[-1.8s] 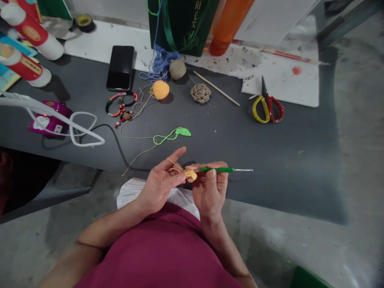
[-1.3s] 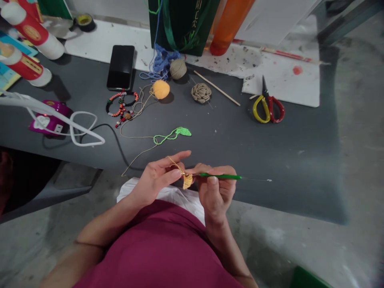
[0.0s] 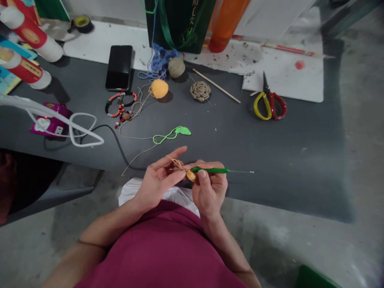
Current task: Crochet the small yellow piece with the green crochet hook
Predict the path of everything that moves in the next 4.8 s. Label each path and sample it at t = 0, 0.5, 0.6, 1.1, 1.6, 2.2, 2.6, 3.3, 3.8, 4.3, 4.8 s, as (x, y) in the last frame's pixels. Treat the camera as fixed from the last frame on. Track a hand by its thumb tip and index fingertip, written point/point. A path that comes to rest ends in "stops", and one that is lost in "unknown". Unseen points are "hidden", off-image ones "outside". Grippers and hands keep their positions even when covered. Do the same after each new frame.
green crochet hook: (210, 170) (208, 168) (209, 169) (210, 165) (211, 167) (210, 165) (209, 165) (207, 167) (213, 165) (219, 164) (221, 164)
left hand: (187, 172)/(186, 149) (189, 171)/(183, 146) (188, 170)/(181, 143) (190, 171)/(180, 143) (191, 173)/(183, 144) (191, 176)/(184, 144) (190, 175)/(183, 145) (182, 165)/(185, 150) (181, 163)/(180, 149) (178, 163)/(178, 149) (183, 168)/(175, 148)
right hand: (200, 169)/(200, 169) (196, 168)/(196, 167) (198, 168)/(196, 168) (200, 165)/(199, 164) (196, 169)/(199, 167) (200, 167)/(201, 166) (199, 168)/(200, 166) (196, 171)/(197, 169) (201, 167)/(202, 166) (212, 164)/(209, 165) (213, 164)/(210, 166)

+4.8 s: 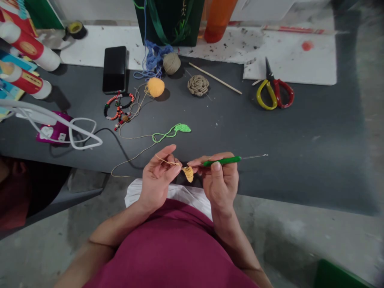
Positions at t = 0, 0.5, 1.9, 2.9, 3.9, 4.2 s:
green crochet hook: (222, 161) (228, 167) (217, 166) (220, 163) (216, 162) (212, 161)
small yellow crochet piece: (189, 174) (190, 172) (199, 170) (208, 174) (202, 171) (197, 168)
left hand: (182, 167)/(173, 148) (182, 168)/(175, 150) (188, 169)/(179, 138) (133, 152)/(137, 137) (154, 155)/(160, 126) (108, 138)/(136, 122)
right hand: (214, 161)/(211, 163) (219, 166)/(216, 166) (206, 166)/(211, 165) (211, 167)/(214, 165) (206, 164)/(211, 162) (200, 163)/(206, 162)

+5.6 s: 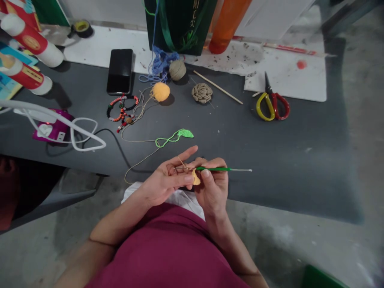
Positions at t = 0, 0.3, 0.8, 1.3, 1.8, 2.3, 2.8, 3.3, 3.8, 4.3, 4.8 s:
green crochet hook: (213, 169) (207, 183) (216, 166) (220, 164) (217, 165) (219, 162) (217, 171) (216, 168) (223, 162) (226, 163) (226, 164)
small yellow crochet piece: (196, 178) (194, 168) (198, 170) (199, 173) (201, 174) (198, 174) (195, 172) (198, 172) (197, 178) (196, 180) (194, 180)
left hand: (197, 179)/(199, 149) (196, 174)/(185, 137) (196, 176)/(192, 144) (195, 176)/(189, 143) (195, 177)/(191, 145) (192, 176)/(189, 144) (191, 177)/(185, 139) (192, 178)/(188, 144) (191, 177)/(191, 146) stops
right hand: (201, 170)/(201, 170) (193, 173)/(197, 173) (208, 164)/(209, 165) (211, 165)/(210, 164) (208, 167)/(208, 166) (211, 166)/(209, 164) (200, 168)/(203, 167) (206, 167)/(208, 167) (216, 164)/(214, 165) stops

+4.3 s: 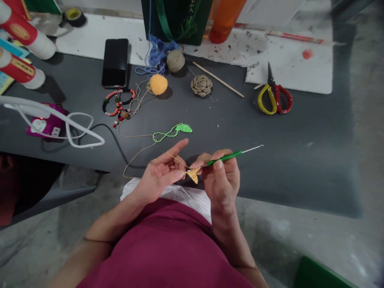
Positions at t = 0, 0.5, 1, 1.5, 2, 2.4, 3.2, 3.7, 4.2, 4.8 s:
green crochet hook: (224, 158) (224, 159) (225, 160) (233, 170) (234, 186) (235, 184) (224, 182) (223, 188) (214, 196) (199, 184)
small yellow crochet piece: (193, 175) (192, 175) (192, 176) (191, 176) (191, 175) (193, 173) (189, 172) (189, 174) (185, 176) (187, 167)
left hand: (188, 173)/(189, 141) (187, 172)/(189, 142) (188, 173)/(190, 142) (186, 174)/(185, 140) (182, 172)/(181, 141) (185, 170)/(181, 142) (188, 172)/(184, 139) (186, 164)/(184, 141) (185, 166)/(186, 142) (187, 164)/(177, 135)
right hand: (215, 159)/(213, 160) (215, 161)/(213, 162) (215, 161)/(213, 162) (215, 172)/(216, 170) (209, 181)/(209, 177) (211, 179)/(211, 176) (204, 176)/(203, 174) (202, 180)/(200, 177) (197, 183)/(191, 183) (189, 173)/(187, 174)

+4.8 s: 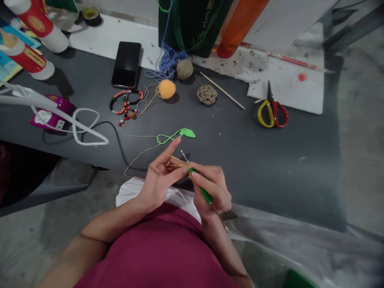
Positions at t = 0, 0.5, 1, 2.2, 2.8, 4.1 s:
green crochet hook: (202, 187) (232, 182) (206, 189) (230, 172) (216, 172) (215, 167)
small yellow crochet piece: (190, 170) (193, 171) (190, 174) (195, 179) (195, 175) (194, 173)
left hand: (192, 167)/(182, 138) (192, 167)/(182, 139) (192, 168)/(180, 138) (192, 175)/(186, 142) (188, 177)/(187, 147) (192, 174)/(185, 142)
right hand: (191, 176)/(192, 177) (215, 176)/(213, 173) (193, 179)/(199, 179) (222, 171)/(218, 171) (207, 171)/(205, 171) (196, 168)/(203, 168)

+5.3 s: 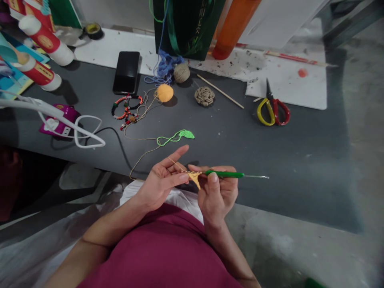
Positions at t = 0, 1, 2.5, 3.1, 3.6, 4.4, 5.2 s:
green crochet hook: (223, 174) (227, 170) (227, 177) (224, 172) (209, 191) (231, 175) (221, 180)
small yellow crochet piece: (195, 178) (192, 185) (191, 178) (190, 186) (192, 182) (188, 178) (192, 182)
left hand: (191, 176)/(189, 148) (187, 181)/(194, 160) (192, 175)/(189, 145) (191, 177)/(191, 155) (193, 175)/(187, 148) stops
right hand: (210, 172)/(212, 172) (217, 171)/(215, 171) (214, 174)/(216, 174) (213, 172)/(210, 173) (195, 181)/(198, 182) (221, 172)/(217, 175) (206, 177)/(207, 175)

